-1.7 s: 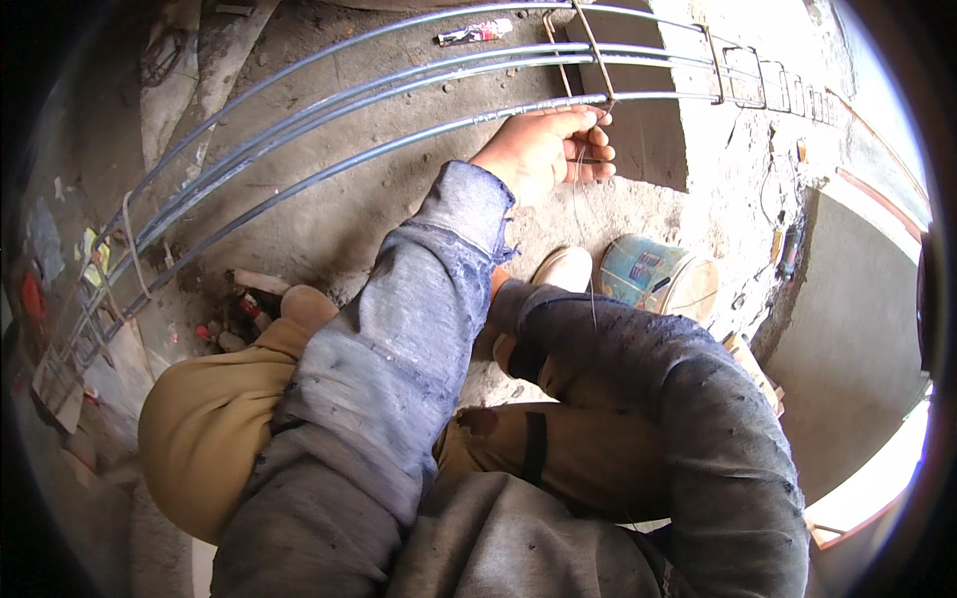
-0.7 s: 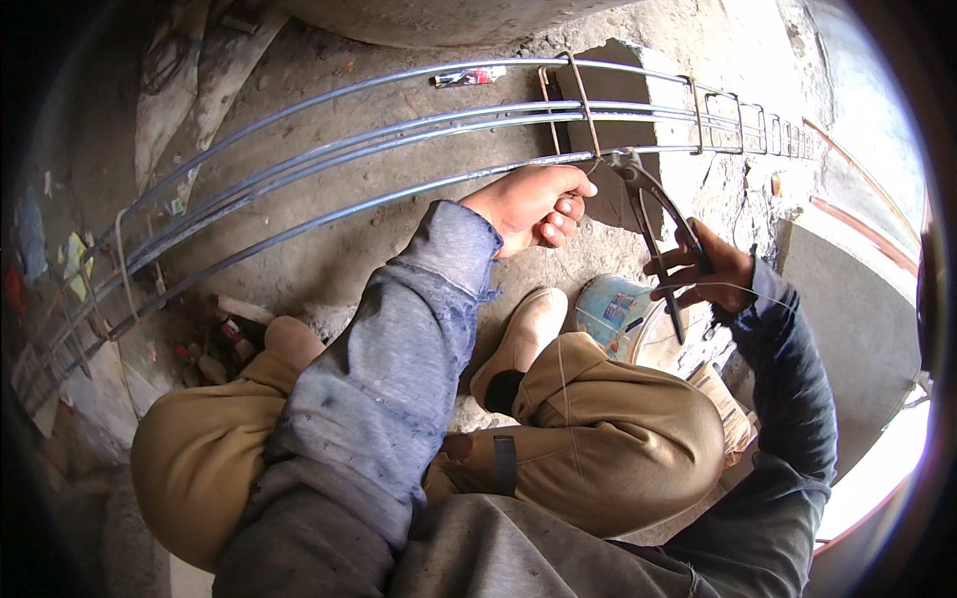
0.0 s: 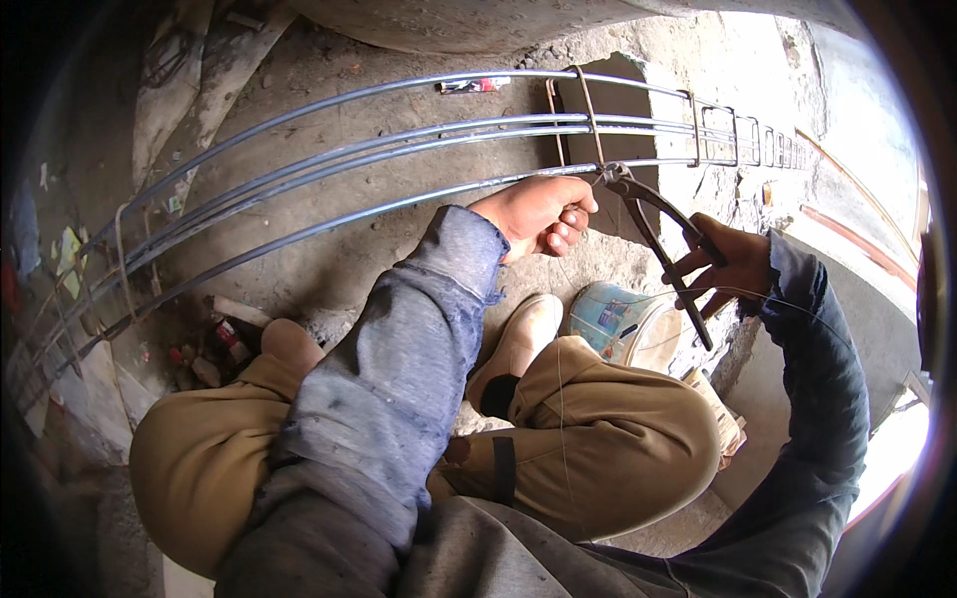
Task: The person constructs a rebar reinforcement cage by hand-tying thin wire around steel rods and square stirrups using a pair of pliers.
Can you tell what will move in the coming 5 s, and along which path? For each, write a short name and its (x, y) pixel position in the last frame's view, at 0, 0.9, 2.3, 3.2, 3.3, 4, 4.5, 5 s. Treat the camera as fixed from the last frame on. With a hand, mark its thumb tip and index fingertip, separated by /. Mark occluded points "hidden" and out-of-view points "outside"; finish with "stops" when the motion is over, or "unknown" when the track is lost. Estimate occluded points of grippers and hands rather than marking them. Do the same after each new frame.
long-handled steel pincer pliers: (655, 236) (666, 235) (647, 232) (654, 267) (653, 268) (654, 260) (647, 256) (645, 257)
thin tie wire: (595, 181) (595, 178) (659, 309) (693, 392) (693, 393) (685, 400) stops
left hand: (595, 205)/(575, 207) (595, 211)/(575, 212) (660, 181)/(648, 200) (659, 193)/(639, 200) (659, 194)/(638, 202) (603, 81)/(582, 66) (586, 73)/(586, 65) (582, 77)/(576, 69)
right hand: (691, 259)/(676, 242) (720, 283)/(696, 247) (656, 286)/(668, 284) (706, 292)/(649, 290) (703, 295)/(646, 290) (690, 275)/(638, 288) (686, 277)/(631, 290) (687, 269)/(630, 288)

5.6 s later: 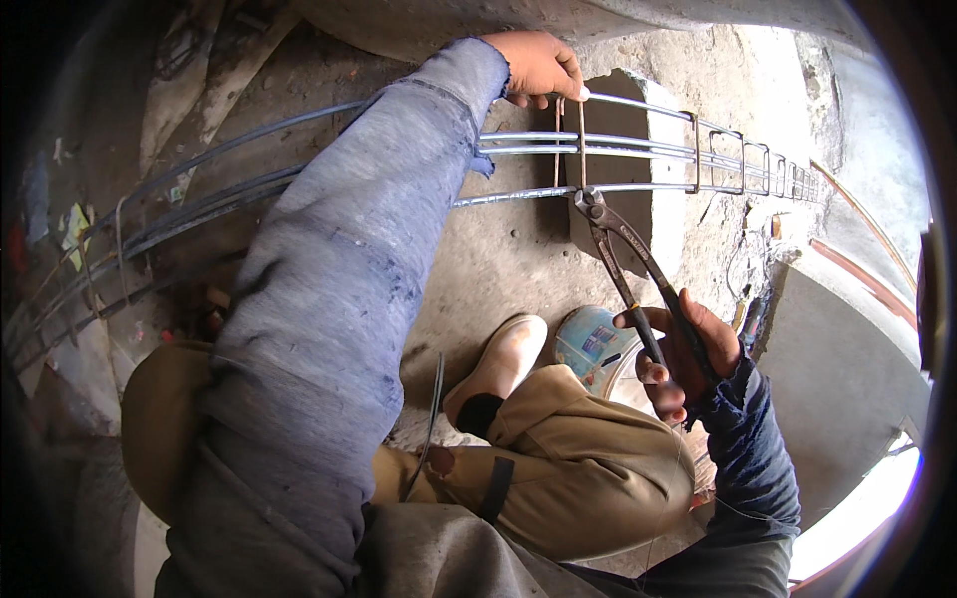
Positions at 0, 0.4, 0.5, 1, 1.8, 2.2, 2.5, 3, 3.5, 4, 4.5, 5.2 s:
thin tie wire: (688, 441) hidden hidden hidden hidden hidden hidden (620, 301) (607, 286) (609, 265) hidden hidden
right hand: (688, 282)/(621, 322) (687, 287)/(646, 327) (682, 290)/(654, 324) (656, 333)/(675, 305) (653, 371)/(681, 334) (678, 390)/(660, 318) (658, 353)/(637, 334) (653, 353)/(677, 301) (637, 380)/(646, 326) (664, 385)/(665, 320) (693, 335)/(699, 269) (668, 342)/(690, 316)

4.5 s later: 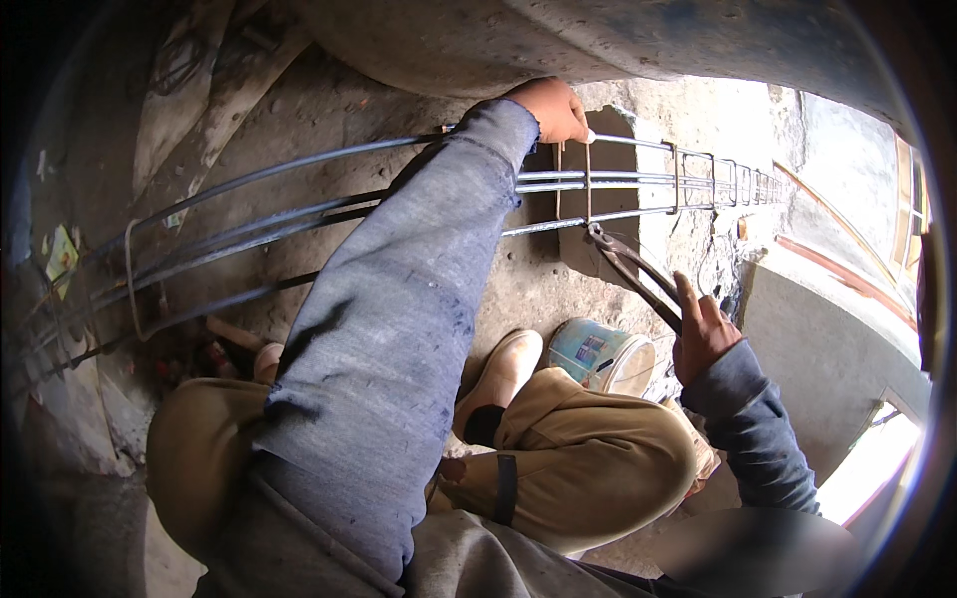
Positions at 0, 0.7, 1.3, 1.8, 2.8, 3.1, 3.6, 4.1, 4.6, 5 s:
long-handled steel pincer pliers: (643, 284) (637, 287) (636, 288) (677, 299) (605, 266) (557, 253) (547, 270) (535, 291) stops
thin tie wire: hidden hidden hidden hidden (649, 271) (669, 241) (713, 248) (560, 215) (574, 209) (564, 197)
left hand: (590, 142)/(580, 135) (592, 142)/(580, 135) (592, 143)/(580, 134) (606, 120)/(583, 112) (657, 288)/(631, 244) (564, 276)/(568, 244) (549, 336)/(550, 310) (548, 122)/(564, 106) (538, 137)/(560, 121) (545, 138)/(571, 127)
right hand: (680, 336)/(682, 280) (658, 343)/(675, 319) (655, 336)/(672, 302) (657, 371)/(654, 334) (662, 296)/(658, 286) (666, 270)/(662, 267) (702, 270)/(696, 267) (552, 229)/(521, 229) (569, 216)/(530, 221) (555, 208)/(526, 226)

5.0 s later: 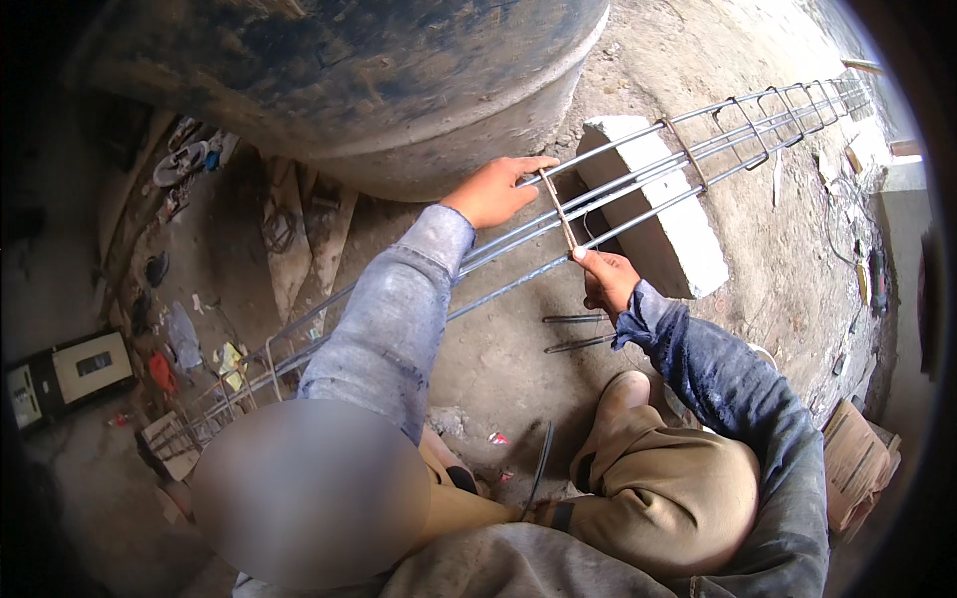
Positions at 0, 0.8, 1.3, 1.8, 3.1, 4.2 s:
thin tie wire: (586, 232) (579, 232) (576, 230) (588, 246) (559, 173) (576, 166)
left hand: (532, 192)/(556, 167) (537, 191)/(553, 161) (537, 188)/(536, 167) (534, 184)/(535, 170) (550, 182)/(550, 174) (557, 177)/(554, 174)
right hand: (573, 248)/(569, 273) (573, 241)/(571, 274) (571, 241)/(564, 267) (603, 258)/(588, 270) (575, 178)/(578, 191) (562, 158)/(557, 165)

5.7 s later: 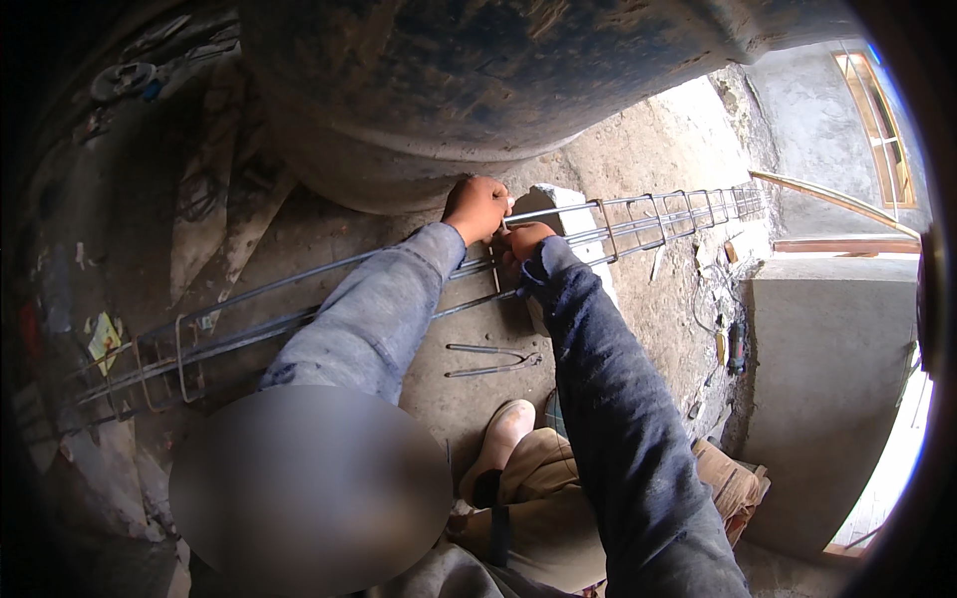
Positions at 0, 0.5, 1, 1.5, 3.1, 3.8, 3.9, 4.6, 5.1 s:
thin tie wire: (504, 224) (496, 221) (503, 216) (505, 217) (486, 227) (490, 223) (490, 222) (476, 216) (467, 212)
left hand: (512, 203)/(508, 211) (504, 199)/(498, 206) (507, 197)/(505, 200) (507, 196)/(504, 200) (479, 241)/(484, 234) (488, 222)/(488, 232) (488, 223)/(488, 233) (465, 214)/(463, 217) (471, 203)/(450, 194)
right hand: (500, 234)/(494, 243) (503, 231)/(502, 238) (491, 231)/(504, 239) (489, 229)/(502, 241) (482, 217)/(508, 238) (490, 239)/(505, 227) (490, 239)/(505, 228) (478, 232)/(485, 223) (477, 229)/(479, 220)

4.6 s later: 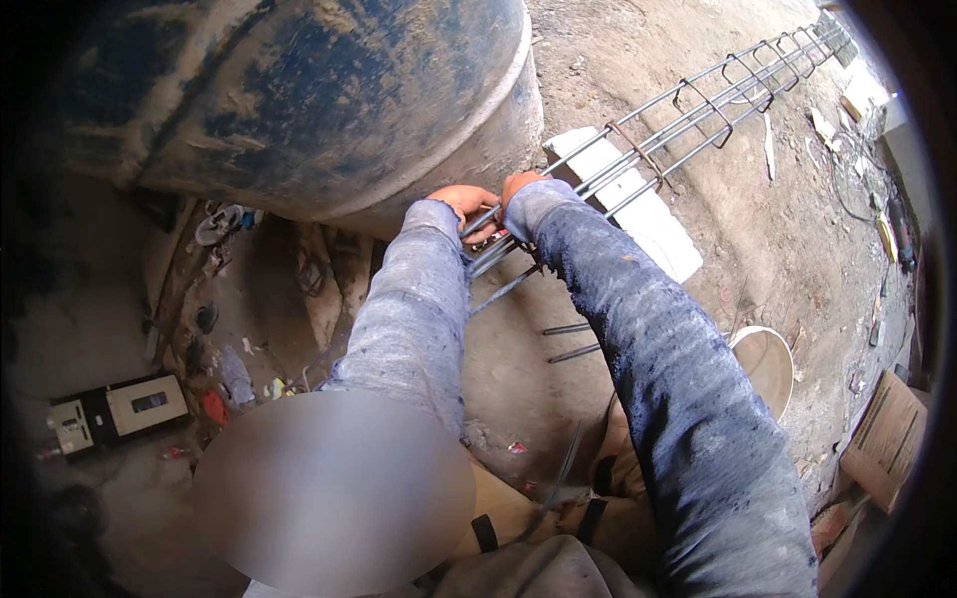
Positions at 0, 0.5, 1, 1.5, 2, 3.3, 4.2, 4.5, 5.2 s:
long-handled steel pincer pliers: (577, 339) (577, 339) (577, 339) (577, 339) (577, 339) (577, 339) (577, 339) (577, 339) (523, 239)
thin tie wire: (508, 203) (499, 203) (514, 199) (503, 181) hidden (527, 184) (535, 187) (539, 186) hidden
left hand: (503, 204)/(500, 209) (493, 195)/(478, 194) (501, 199)/(489, 196) (502, 193)/(494, 184) (514, 173)/(515, 177) (506, 204)/(514, 195) (649, 291)/(632, 263) (663, 280)/(639, 235) (519, 185)/(524, 181)
right hand: (509, 218)/(522, 204) (513, 214)/(520, 203) (526, 209)/(546, 204) (518, 167)/(520, 159) (479, 200)/(475, 191) (534, 181)/(544, 177) (542, 190)/(551, 190) (544, 183)/(546, 181) (545, 156)/(556, 138)

